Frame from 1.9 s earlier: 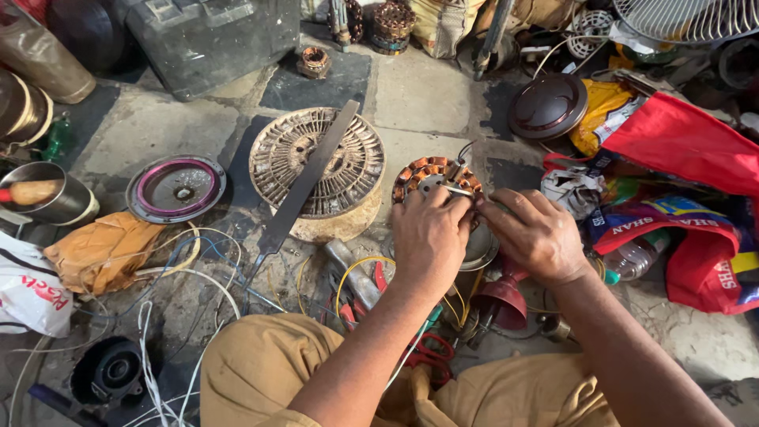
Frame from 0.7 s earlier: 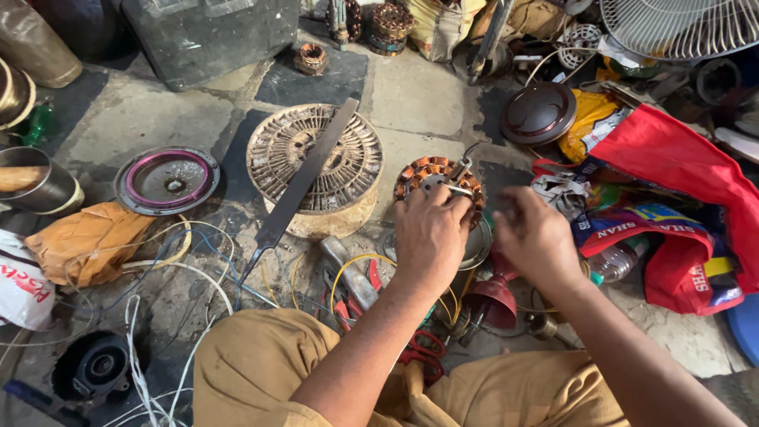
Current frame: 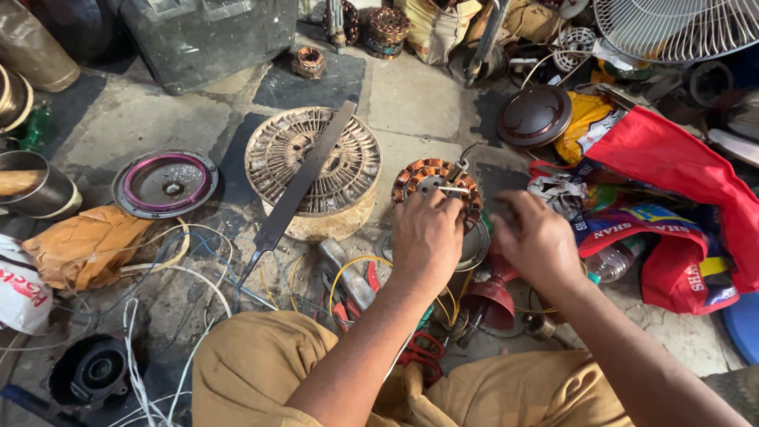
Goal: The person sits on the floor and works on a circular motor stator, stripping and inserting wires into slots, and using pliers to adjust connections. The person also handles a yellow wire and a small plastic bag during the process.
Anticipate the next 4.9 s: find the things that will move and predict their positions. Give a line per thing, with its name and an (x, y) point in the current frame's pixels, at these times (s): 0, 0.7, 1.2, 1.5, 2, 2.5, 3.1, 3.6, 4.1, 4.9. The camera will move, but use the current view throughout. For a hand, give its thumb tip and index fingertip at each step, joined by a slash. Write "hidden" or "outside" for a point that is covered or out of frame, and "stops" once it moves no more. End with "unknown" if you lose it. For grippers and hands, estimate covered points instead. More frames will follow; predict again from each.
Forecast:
right hand: (495, 218)/(501, 200) (498, 215)/(502, 188) (486, 211)/(490, 207) (495, 215)/(500, 193) (486, 207)/(483, 211) (483, 214)/(486, 204) (484, 224)/(484, 210) (489, 217)/(493, 204) (484, 207)/(478, 214) (490, 216)/(494, 198)

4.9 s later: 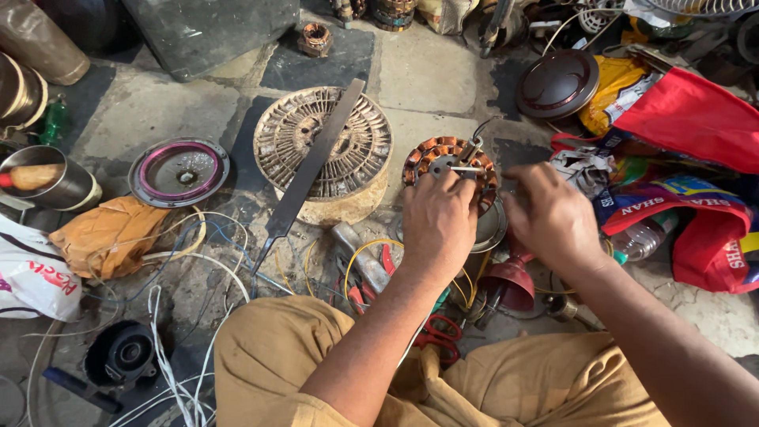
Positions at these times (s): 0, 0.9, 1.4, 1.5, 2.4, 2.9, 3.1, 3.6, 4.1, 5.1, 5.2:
left hand: (473, 209)/(469, 188) (467, 212)/(463, 192) (467, 206)/(466, 189) (467, 210)/(464, 190) (468, 206)/(468, 188) (454, 203)/(472, 176) (452, 200)/(472, 175) (436, 200)/(439, 170) (440, 194)/(429, 172) (458, 187)/(448, 173) (460, 190)/(447, 168)
right hand: (508, 195)/(512, 175) (497, 201)/(496, 188) (498, 197)/(502, 180) (496, 204)/(496, 189) (490, 183)/(495, 199) (478, 202)/(481, 185) (474, 207)/(476, 182) (467, 204)/(469, 177) (460, 196)/(461, 179) (473, 186)/(475, 171) (471, 190)/(470, 175)

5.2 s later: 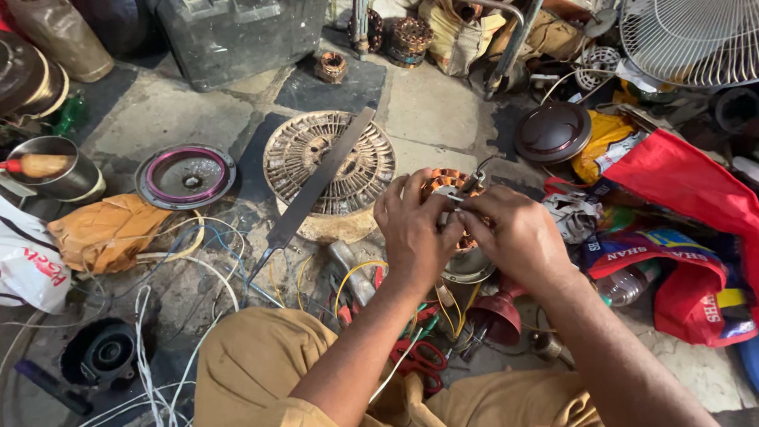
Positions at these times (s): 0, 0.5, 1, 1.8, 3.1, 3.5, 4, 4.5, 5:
copper-wound motor stator: (453, 206) (456, 206) (455, 207) (456, 206) (442, 207) (439, 206) (431, 207) stops
left hand: (457, 221)/(446, 199) (460, 218)/(453, 202) (455, 221)/(448, 203) (461, 220)/(454, 203) (408, 226)/(418, 208) (429, 239)/(429, 219) (419, 234)/(421, 231) (417, 235)/(431, 193) (425, 235)/(419, 230)
right hand: (467, 222)/(468, 207) (487, 210)/(492, 200) (484, 212)/(488, 204) (486, 212)/(490, 203) (463, 245)/(456, 228) (453, 249)/(452, 226) (450, 246)/(475, 210) (452, 246)/(469, 209) (454, 247)/(457, 217)

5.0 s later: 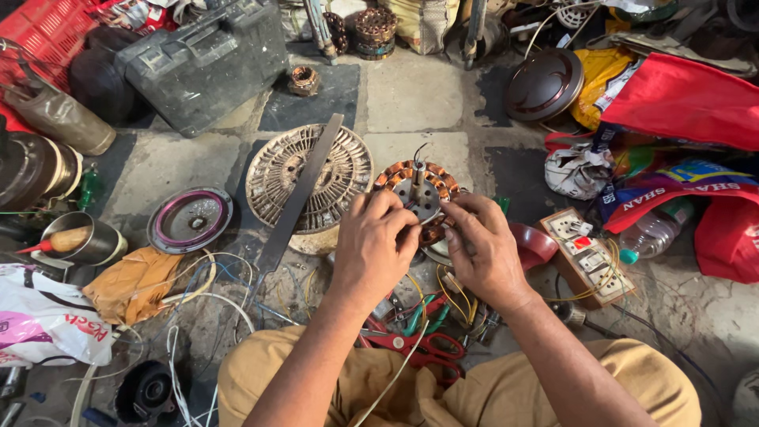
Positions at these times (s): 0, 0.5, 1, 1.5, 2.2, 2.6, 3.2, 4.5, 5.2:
red-handled scissors: (413, 346) (413, 346) (413, 346) (413, 346) (413, 346) (413, 346) (413, 346) (414, 341) (425, 335)
long white insulation sleeving: (396, 378) (396, 378) (396, 378) (396, 378) (396, 378) (418, 348) (451, 301) (363, 399) (358, 402)
left hand: (417, 228)/(410, 224) (419, 228)/(421, 220) (421, 230)/(424, 217) (396, 227)/(397, 208) (344, 325)/(348, 315) (417, 350)/(408, 345) (462, 336)/(450, 317) (351, 279)/(345, 277) (379, 271)/(375, 268)
right hand: (450, 234)/(446, 203) (453, 235)/(437, 207) (501, 227)/(504, 200) (471, 253)/(471, 237) (471, 248)/(480, 236) (447, 300)/(444, 307) (462, 301)/(449, 302) (442, 340)/(438, 330) (422, 352)/(445, 336)

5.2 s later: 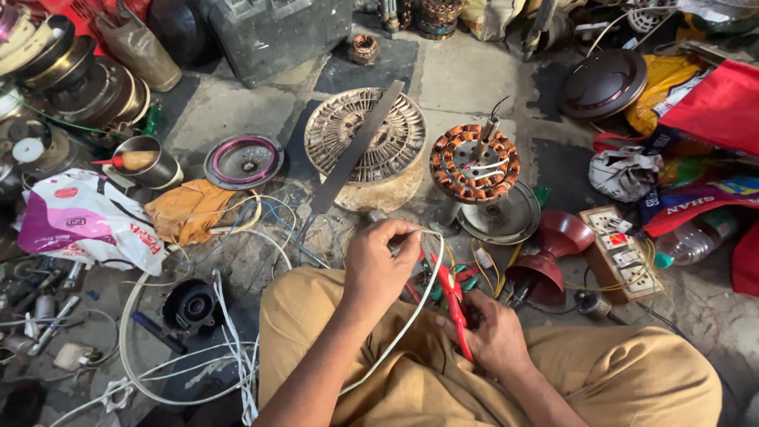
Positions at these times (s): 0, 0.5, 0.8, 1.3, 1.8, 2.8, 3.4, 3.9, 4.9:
red-handled scissors: (452, 299) (458, 300) (436, 299) stops
short white sleeve piece: hidden hidden (410, 230) (448, 248) (485, 242) (505, 133) (499, 164) (511, 179) (510, 188)
left hand: (417, 233)/(413, 230) (402, 227)/(406, 229) (386, 216)/(390, 217) (444, 243)/(446, 242) (430, 170)/(428, 167) (449, 148)/(447, 151) (448, 196)/(473, 139) (472, 205)/(481, 196) (478, 205)/(479, 203)
right hand: (440, 321)/(463, 311) (447, 321)/(467, 314) (470, 293)/(477, 270) (462, 266)/(466, 256) (495, 262)/(499, 254) (481, 148)/(496, 134) (493, 211)/(492, 179) (495, 209)/(501, 206) (497, 212)/(500, 207)

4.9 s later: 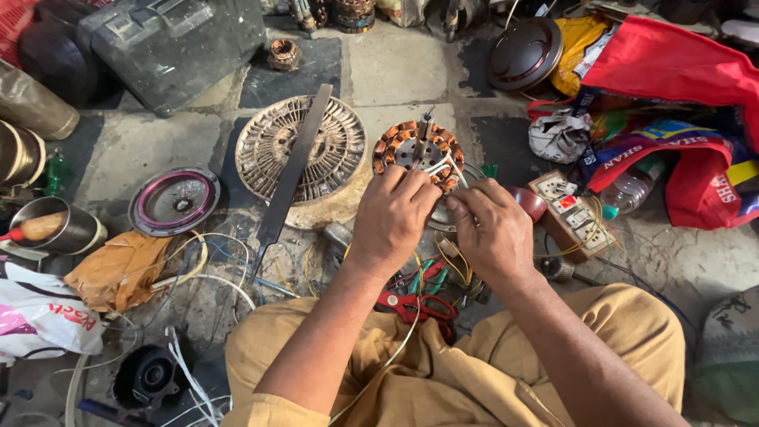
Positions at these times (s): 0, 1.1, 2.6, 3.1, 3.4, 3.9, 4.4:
short white sleeve piece: (459, 176) (480, 209) (484, 211) (480, 196) (464, 192) (461, 184) (455, 176)
left hand: (432, 199)/(432, 197) (439, 195)/(437, 188) (440, 202)/(441, 192) (432, 199)/(441, 179) (422, 196)/(433, 179) (407, 184)/(422, 171) (416, 175)/(417, 167)
right hand: (451, 202)/(453, 197) (468, 208)/(470, 195) (467, 208)/(473, 200) (465, 198)/(469, 185) (456, 197)/(459, 186) (454, 191)/(459, 180) (443, 179)/(450, 167)

